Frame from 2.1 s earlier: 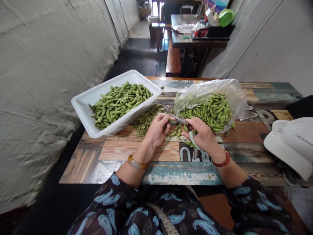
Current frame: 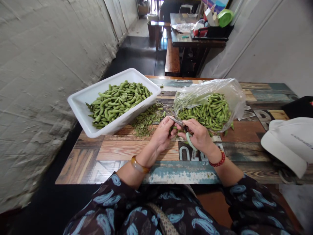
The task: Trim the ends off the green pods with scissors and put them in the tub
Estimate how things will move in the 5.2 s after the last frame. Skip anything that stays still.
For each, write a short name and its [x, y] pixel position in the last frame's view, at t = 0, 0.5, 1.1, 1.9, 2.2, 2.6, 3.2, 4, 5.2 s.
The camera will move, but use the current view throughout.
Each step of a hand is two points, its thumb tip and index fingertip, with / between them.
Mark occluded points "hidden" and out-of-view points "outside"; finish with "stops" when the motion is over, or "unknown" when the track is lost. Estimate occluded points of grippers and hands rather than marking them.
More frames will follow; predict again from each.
scissors with pale green handles: [184, 126] [189, 124] [190, 124] [188, 124] [186, 128] [186, 129] [186, 129] [190, 125] [184, 126]
green bean pod: [171, 128] [163, 124] hidden hidden hidden hidden hidden hidden hidden
green bean pod: hidden [172, 133] [176, 128] [175, 123] [174, 125] [174, 126] [174, 126] [172, 123] [170, 126]
left hand: [177, 118]/[174, 122] [167, 113]/[166, 117] [175, 135]/[172, 135] [180, 125]/[181, 124] [181, 127]/[181, 127] [181, 128]/[181, 128] [181, 128]/[181, 128] [178, 125]/[177, 124] [175, 117]/[174, 120]
right hand: [180, 134]/[179, 123] [184, 130]/[185, 119] [185, 129]/[185, 119] [183, 132]/[184, 120] [182, 135]/[181, 122] [182, 135]/[181, 123] [183, 136]/[181, 123] [184, 131]/[185, 120] [180, 134]/[180, 121]

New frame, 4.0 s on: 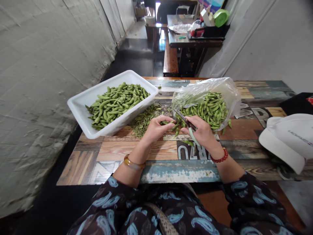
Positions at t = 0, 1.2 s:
left hand: [176, 125]/[175, 123] [172, 117]/[171, 120]

